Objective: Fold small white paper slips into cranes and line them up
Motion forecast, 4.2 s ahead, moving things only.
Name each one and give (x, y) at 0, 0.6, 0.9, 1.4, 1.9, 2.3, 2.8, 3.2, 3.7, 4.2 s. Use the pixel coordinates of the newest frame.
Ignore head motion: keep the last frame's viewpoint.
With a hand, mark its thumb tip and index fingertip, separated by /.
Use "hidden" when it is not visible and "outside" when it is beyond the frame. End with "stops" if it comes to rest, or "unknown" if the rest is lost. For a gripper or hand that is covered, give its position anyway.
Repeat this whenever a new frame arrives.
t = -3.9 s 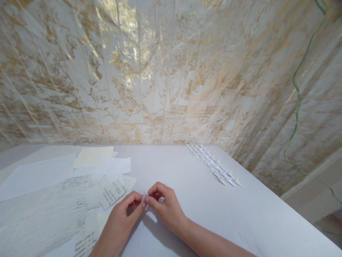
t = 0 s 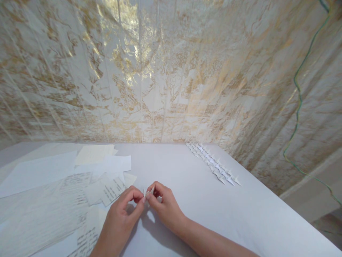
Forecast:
left hand: (145, 198)/(140, 207) (145, 196)/(141, 199) (144, 193)/(142, 199) (145, 193)/(143, 198) (147, 196)/(143, 209) (150, 199)/(144, 213) (149, 201)/(145, 208) (151, 205)/(144, 215) (145, 195)/(142, 201) (146, 196)/(142, 204)

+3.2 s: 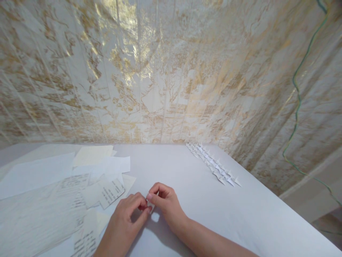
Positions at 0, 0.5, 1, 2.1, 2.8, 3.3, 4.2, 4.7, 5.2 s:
small white paper crane: (149, 203) (146, 197) (147, 197) (149, 197) (148, 195) (149, 197) (146, 200) stops
left hand: (150, 207)/(143, 217) (144, 198)/(141, 203) (145, 198)/(141, 206) (149, 193)/(145, 200) (146, 198)/(144, 201) (148, 200)/(145, 205) (145, 195)/(139, 209) (147, 198)/(139, 211) (146, 197)/(143, 202)
right hand: (145, 195)/(150, 201) (144, 195)/(148, 197) (145, 196)/(144, 200) (146, 196)/(143, 197) (146, 194)/(147, 198) (145, 196)/(149, 199) (146, 194)/(150, 197) (147, 197)/(151, 197) (145, 196)/(149, 198)

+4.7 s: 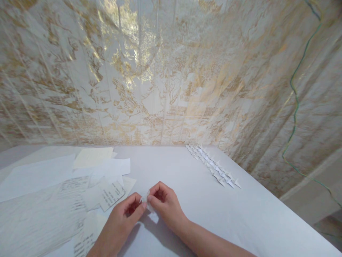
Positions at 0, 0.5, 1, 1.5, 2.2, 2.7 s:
left hand: (147, 200)/(139, 213) (146, 199)/(143, 204) (144, 199)/(140, 203) (146, 201)/(141, 199) (148, 205)/(142, 217) (147, 203)/(141, 212)

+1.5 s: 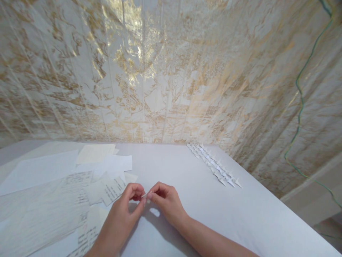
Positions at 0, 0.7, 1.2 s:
left hand: (147, 197)/(142, 195) (150, 201)/(143, 212) (148, 199)/(142, 208)
right hand: (145, 195)/(150, 199) (150, 189)/(149, 200) (150, 189)/(151, 193)

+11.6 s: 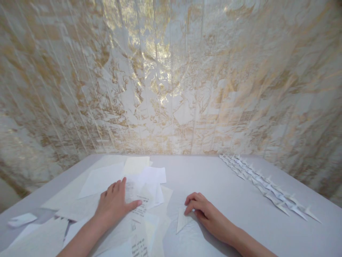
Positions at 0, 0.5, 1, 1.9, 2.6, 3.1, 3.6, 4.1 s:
paper slip with dark handwriting: (139, 202) (136, 199) (126, 197) (132, 182) (139, 178) (142, 158) hidden hidden
white paper slip with torn edge: hidden hidden (143, 213) (159, 216) (142, 176) (147, 154) (144, 186) (144, 186)
left hand: (137, 197)/(124, 178) (130, 188)/(127, 191) (129, 187)/(128, 183) (132, 181)/(130, 178) (139, 177)/(137, 173) (128, 203)/(128, 186) (123, 227)/(126, 207) (154, 217)/(162, 207)
right hand: (200, 215)/(186, 218) (201, 215)/(186, 218) (201, 217)/(186, 218) (157, 216)/(154, 208) (141, 180)/(143, 175) (145, 159)/(145, 155) (164, 173)/(164, 160) (192, 225)/(181, 204)

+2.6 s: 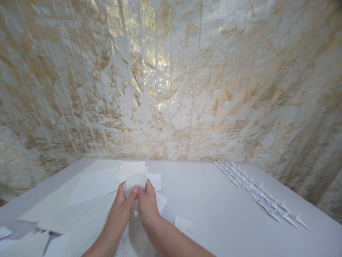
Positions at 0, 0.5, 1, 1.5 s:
paper slip with dark handwriting: (134, 186) (138, 165) hidden hidden
white paper slip with torn edge: (136, 183) (143, 160) (138, 194) (138, 194)
left hand: (133, 184)/(131, 180) (121, 213)/(121, 194) (113, 240)/(118, 218) (148, 228)/(156, 217)
right hand: (136, 188)/(138, 182) (141, 165)/(141, 161) (160, 180)/(160, 166) (187, 236)/(177, 213)

